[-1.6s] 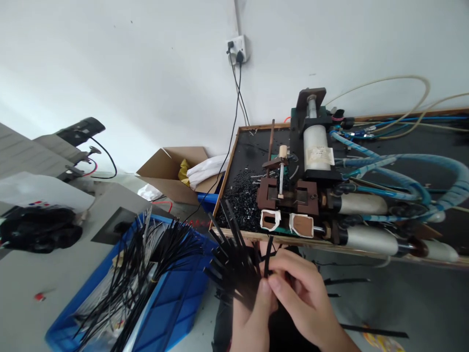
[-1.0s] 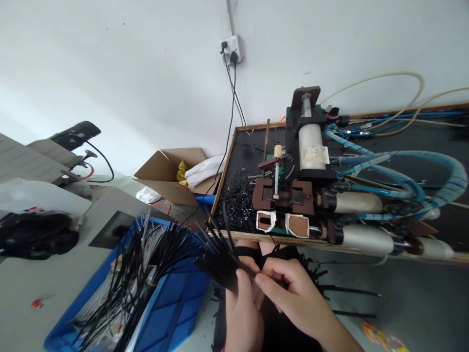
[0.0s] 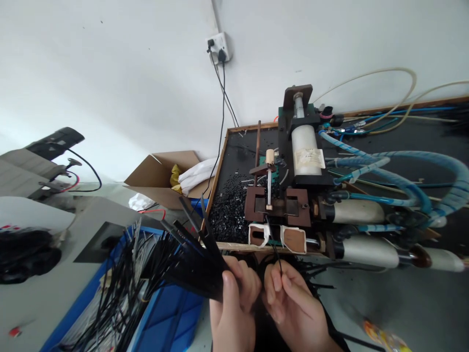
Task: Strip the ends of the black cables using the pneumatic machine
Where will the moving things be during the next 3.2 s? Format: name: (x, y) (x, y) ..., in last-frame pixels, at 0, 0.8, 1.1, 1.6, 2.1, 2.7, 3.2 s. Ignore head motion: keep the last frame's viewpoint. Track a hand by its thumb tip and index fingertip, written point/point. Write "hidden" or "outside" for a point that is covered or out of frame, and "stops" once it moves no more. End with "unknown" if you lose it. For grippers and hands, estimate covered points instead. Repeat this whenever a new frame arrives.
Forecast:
bundle of black cables: (202, 269) (208, 269) (208, 270) (208, 285) (213, 315) (222, 313) (208, 308)
single black cable: (279, 262) (277, 254) (276, 254) (269, 266) (251, 269) hidden hidden
single black cable: hidden hidden hidden hidden hidden (266, 302) (247, 292)
left hand: (227, 269)/(243, 282) (233, 268)/(248, 283) (233, 268)/(248, 284) (234, 275)/(245, 295) (239, 313)/(247, 315) (250, 315)/(253, 310) (237, 303)/(243, 296)
right hand: (281, 272)/(279, 291) (277, 262)/(275, 277) (275, 261)/(272, 276) (271, 272)/(264, 292) (251, 281)/(269, 299) (260, 314)/(248, 325) (247, 305)/(262, 336)

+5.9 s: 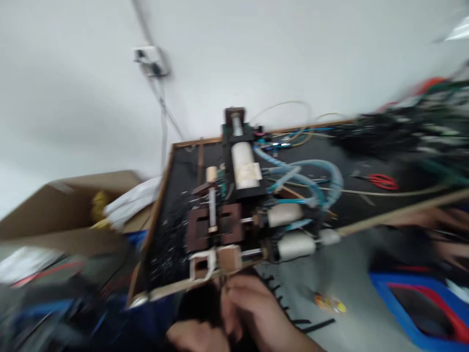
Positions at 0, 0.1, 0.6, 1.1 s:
single black cable: (221, 286) (224, 288) (246, 317) outside

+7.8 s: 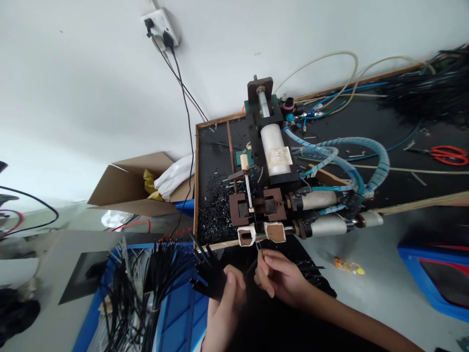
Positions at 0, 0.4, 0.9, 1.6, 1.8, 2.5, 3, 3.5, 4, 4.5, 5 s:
bundle of black cables: (211, 278) (214, 277) (225, 284) (222, 291) (226, 284) (230, 277) (221, 271) (218, 274) (212, 274) (208, 267) (212, 267)
single black cable: hidden hidden hidden hidden hidden (243, 257) (262, 256) (243, 287) (247, 287) (264, 252) (258, 249)
left hand: (230, 274)/(234, 289) (231, 271)/(242, 292) (245, 286)/(254, 307) (234, 303)/(243, 314) (241, 293)/(246, 305) (246, 280)/(250, 287) (239, 266)/(246, 268) (223, 272)/(240, 293) (229, 272)/(232, 295) (218, 266)/(232, 284) (225, 264)/(235, 286)
right hand: (263, 257)/(266, 273) (261, 256)/(265, 273) (244, 279)/(258, 288) (241, 279)/(251, 280) (246, 273)/(249, 280) (245, 272)/(251, 279) (255, 261)/(251, 274) (243, 293)/(254, 309) (248, 294)/(265, 311) (267, 252)/(268, 271) (260, 251)/(261, 273)

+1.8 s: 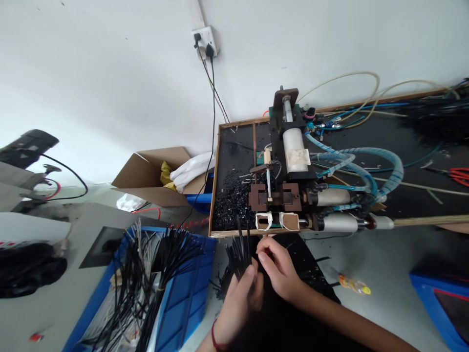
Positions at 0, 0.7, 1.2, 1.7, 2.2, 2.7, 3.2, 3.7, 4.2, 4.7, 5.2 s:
bundle of black cables: (240, 259) (243, 255) (236, 249) (233, 251) (228, 250) (228, 240) (231, 241) (233, 241) (236, 241) stops
single black cable: hidden (257, 239) (275, 241) (254, 266) (259, 266) (278, 236) (272, 234) (274, 232) (274, 232) (273, 233) hidden
left hand: (255, 266)/(257, 280) (259, 259)/(260, 268) (253, 246)/(258, 252) (239, 248)/(250, 272) (244, 250)/(244, 271) (237, 240)/(247, 259) (243, 240)/(250, 261) (244, 239)/(250, 260) (248, 240)/(252, 261) (248, 240)/(251, 259) (249, 244)/(252, 253)
right hand: (259, 253)/(260, 261) (258, 253)/(264, 259) (269, 243)/(263, 256) (254, 271)/(263, 286) (259, 271)/(273, 289) (282, 235)/(280, 252) (273, 235)/(273, 255) (278, 234)/(285, 254) (278, 233)/(285, 252) (275, 233)/(281, 253) (252, 253)/(267, 262)

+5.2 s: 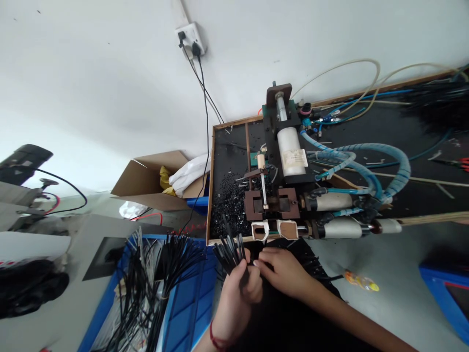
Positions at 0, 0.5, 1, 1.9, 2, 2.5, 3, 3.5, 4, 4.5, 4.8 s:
bundle of black cables: (233, 256) (237, 262) (238, 263) (237, 264) (237, 264) (240, 259) (241, 258) (237, 257) (223, 260) (226, 265) (228, 252)
single black cable: hidden (256, 254) (261, 256) (260, 256) (261, 256) (264, 256) (270, 260) (265, 259) (256, 267) (259, 277) (275, 267)
left hand: (246, 257)/(250, 265) (256, 262)/(255, 264) (259, 264)/(254, 275) (257, 266)/(253, 274) (258, 265)/(255, 270) (257, 257)/(262, 277) (259, 257)/(266, 276) (250, 254)/(258, 277) (236, 256)/(250, 269) (250, 258)/(251, 274) (250, 244)/(259, 258)
right hand: (251, 264)/(267, 272) (258, 259)/(248, 248) (256, 263)/(244, 266) (263, 274)/(264, 281) (263, 280)/(266, 274) (264, 264)/(256, 276) (279, 252)/(267, 281) (265, 266)/(259, 279) (258, 273)/(260, 292) (260, 284)/(270, 308) (287, 276)/(275, 301)

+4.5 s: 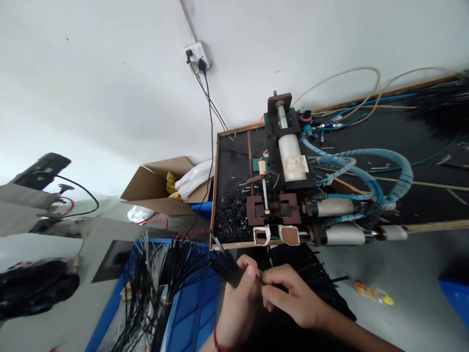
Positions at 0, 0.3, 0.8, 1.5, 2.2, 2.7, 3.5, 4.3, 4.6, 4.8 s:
bundle of black cables: (229, 268) (230, 255) (245, 248) (226, 269) (229, 280) (231, 277) (230, 273) (231, 287) (266, 326) (283, 286)
single black cable: (261, 282) (276, 271) (318, 279) (309, 283) (295, 275) (293, 272) (297, 293) (319, 267) (371, 283) (355, 280)
left hand: (252, 262)/(253, 279) (252, 247)/(260, 262) (267, 239)/(278, 262) (249, 257)/(260, 283) (250, 267)/(250, 293) (253, 265)/(258, 295) (251, 262)/(252, 283) (251, 276)/(257, 305) (293, 337)/outside (299, 286)/(305, 319)
right hand: (261, 288)/(272, 313) (287, 280)/(276, 305) (307, 241)/(301, 259) (287, 253)/(282, 267) (272, 256)/(273, 268) (271, 253)/(271, 264) (281, 296)/(269, 297) (299, 264)/(309, 282) (341, 274)/(349, 296) (337, 276)/(357, 307)

